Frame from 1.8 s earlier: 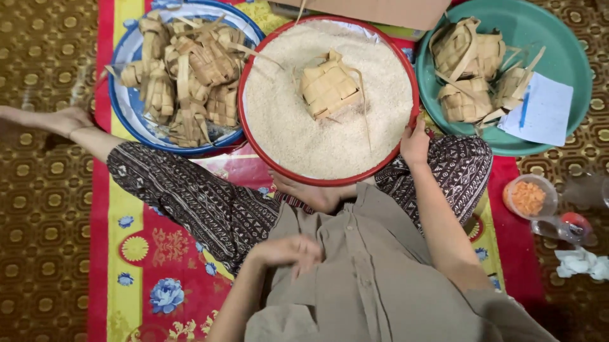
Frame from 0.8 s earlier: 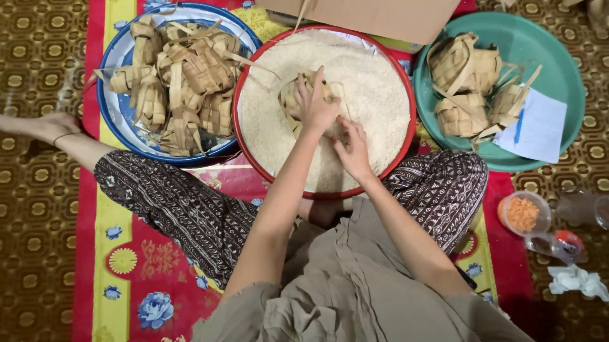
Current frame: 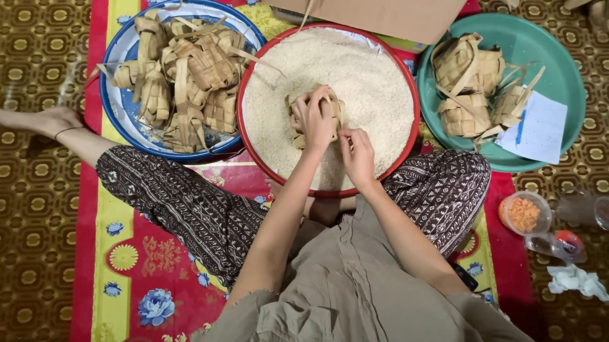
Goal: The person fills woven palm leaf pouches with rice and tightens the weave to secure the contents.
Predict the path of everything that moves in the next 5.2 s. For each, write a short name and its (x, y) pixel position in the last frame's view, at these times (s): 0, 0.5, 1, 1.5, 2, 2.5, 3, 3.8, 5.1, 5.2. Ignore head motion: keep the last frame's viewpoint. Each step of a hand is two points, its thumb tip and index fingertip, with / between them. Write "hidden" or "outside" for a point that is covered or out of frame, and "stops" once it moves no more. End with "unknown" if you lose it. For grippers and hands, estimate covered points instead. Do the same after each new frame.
woven palm leaf pouch: (315, 117) (313, 114) (314, 101) (298, 105) (312, 111) stops
left hand: (328, 101)/(329, 88) (333, 101)/(329, 87) (315, 91)/(320, 74) (298, 94)/(301, 85) (338, 115)/(328, 96) (345, 114)/(335, 103) (329, 104)/(338, 93) (341, 117)/(336, 95) stops
right hand: (341, 135)/(339, 131) (332, 148)/(334, 143) (338, 134)/(340, 123) (322, 126)/(319, 124) (339, 141)/(338, 138) (339, 145)/(336, 146) (331, 138)/(333, 139) (340, 109)/(332, 111) (377, 72)/(362, 80) (371, 70)/(355, 81)

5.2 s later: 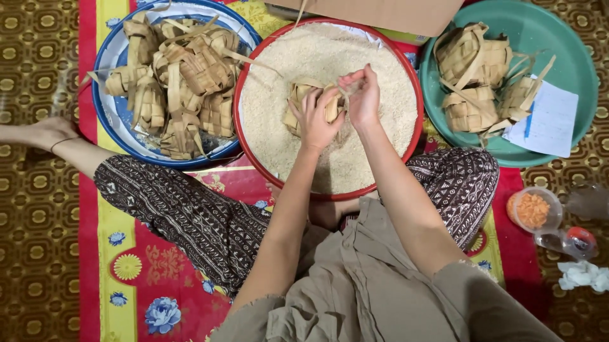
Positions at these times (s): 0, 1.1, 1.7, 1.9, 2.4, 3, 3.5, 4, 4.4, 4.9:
right hand: (373, 64)/(356, 76) (362, 71)/(350, 79) (383, 78)/(371, 78) (370, 70)/(353, 78) (378, 87)/(369, 85) (364, 70)/(348, 74) (388, 90)/(377, 84) (364, 71)/(348, 76) (377, 87)/(366, 80) (363, 69)/(345, 77)

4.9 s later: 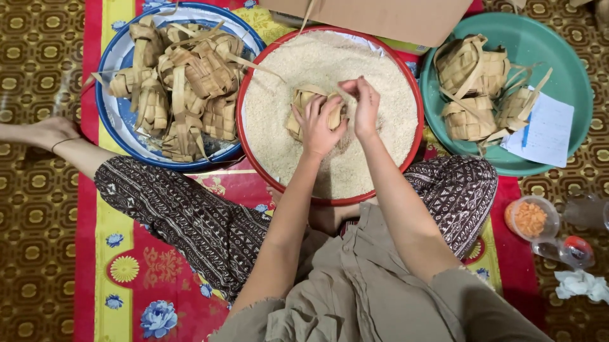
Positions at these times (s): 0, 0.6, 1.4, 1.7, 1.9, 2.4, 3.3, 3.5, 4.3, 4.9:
right hand: (365, 77)/(347, 84) (389, 97)/(378, 94) (372, 97)/(362, 94) (383, 86)/(367, 87) (364, 81)/(347, 85) (385, 106)/(376, 100) (385, 100)/(370, 95) (379, 94)/(364, 94) (372, 77)/(351, 84) (392, 99)/(380, 94)

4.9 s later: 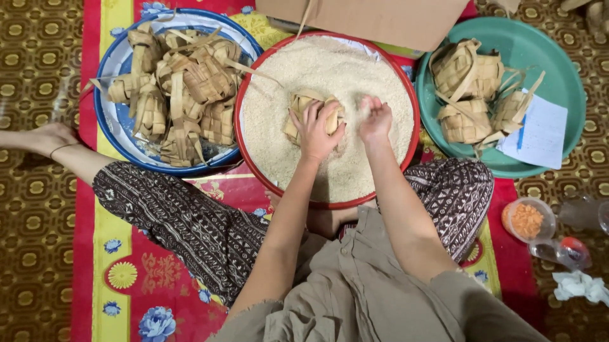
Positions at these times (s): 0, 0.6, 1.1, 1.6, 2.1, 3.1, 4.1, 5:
right hand: (387, 101)/(375, 96) (370, 86)/(359, 84) (386, 95)/(372, 91) (382, 90)/(371, 88) (396, 98)/(383, 96) (386, 95)/(373, 91) (384, 94)/(369, 90) (381, 99)/(368, 93)

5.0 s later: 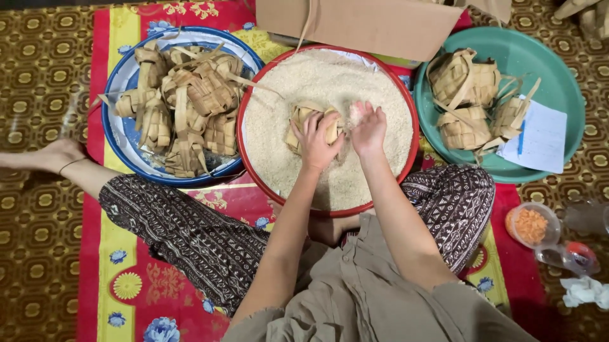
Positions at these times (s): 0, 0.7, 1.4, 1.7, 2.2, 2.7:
right hand: (379, 106)/(367, 101) (355, 112)/(348, 109) (357, 101)/(346, 98) (355, 116)/(352, 112) (347, 112)/(343, 102) (429, 253)/(434, 232)

